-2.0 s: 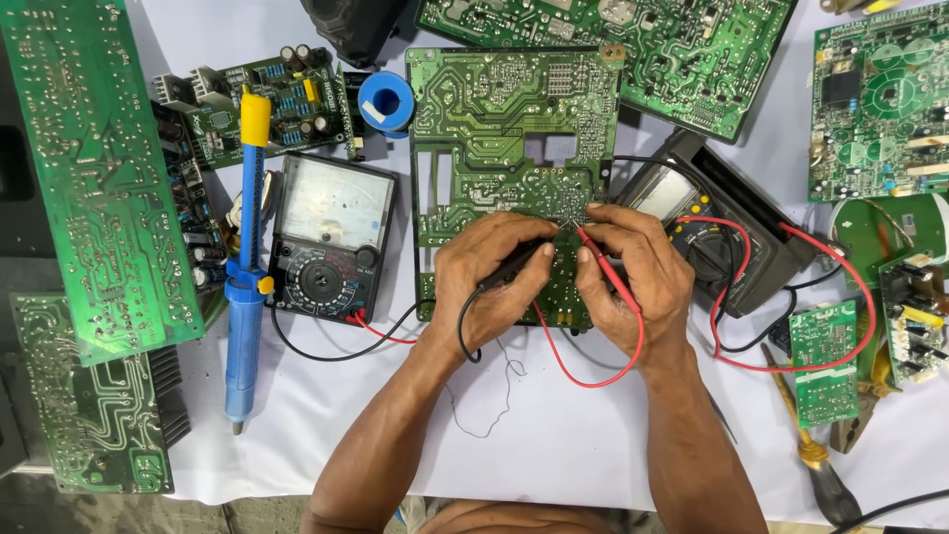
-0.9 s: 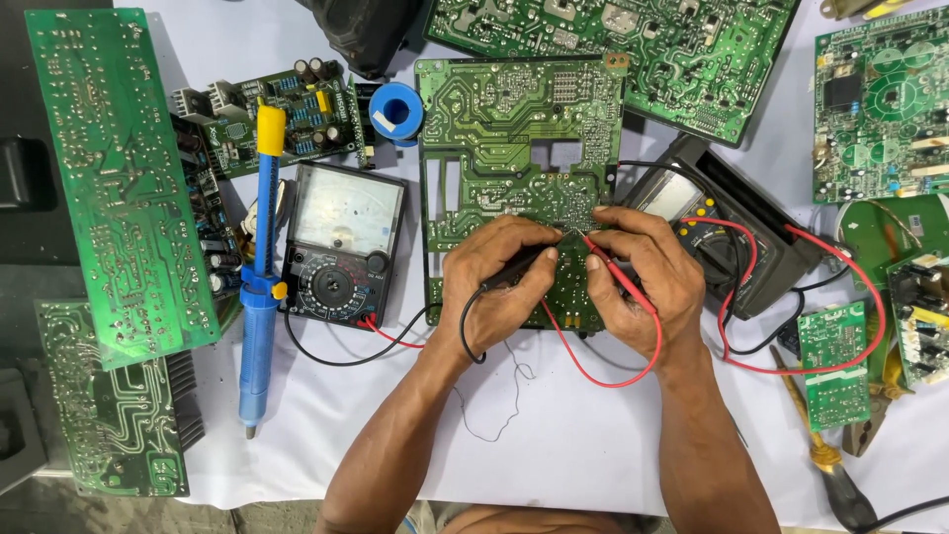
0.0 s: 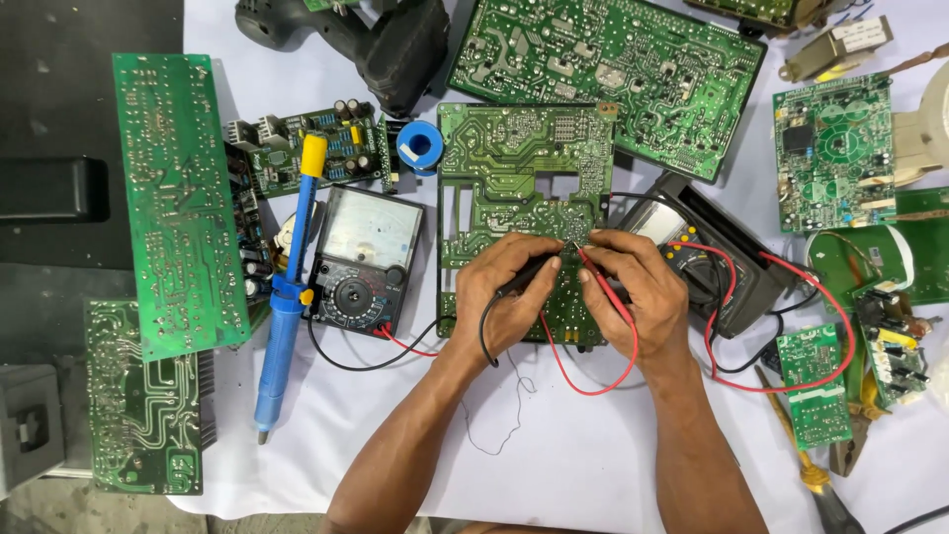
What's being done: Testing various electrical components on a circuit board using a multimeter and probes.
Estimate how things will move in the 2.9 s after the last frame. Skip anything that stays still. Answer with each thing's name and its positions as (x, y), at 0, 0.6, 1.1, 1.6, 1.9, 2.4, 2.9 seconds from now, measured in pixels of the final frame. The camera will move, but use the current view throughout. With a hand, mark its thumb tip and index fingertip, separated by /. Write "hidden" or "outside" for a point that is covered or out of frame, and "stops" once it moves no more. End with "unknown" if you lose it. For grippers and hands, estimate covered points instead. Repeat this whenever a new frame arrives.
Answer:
right hand: (584, 264)/(583, 250) (591, 264)/(593, 253) (595, 266)/(595, 252) (598, 259)/(599, 245) (603, 255)/(607, 239) (599, 260)/(599, 248) (596, 266)/(594, 257)

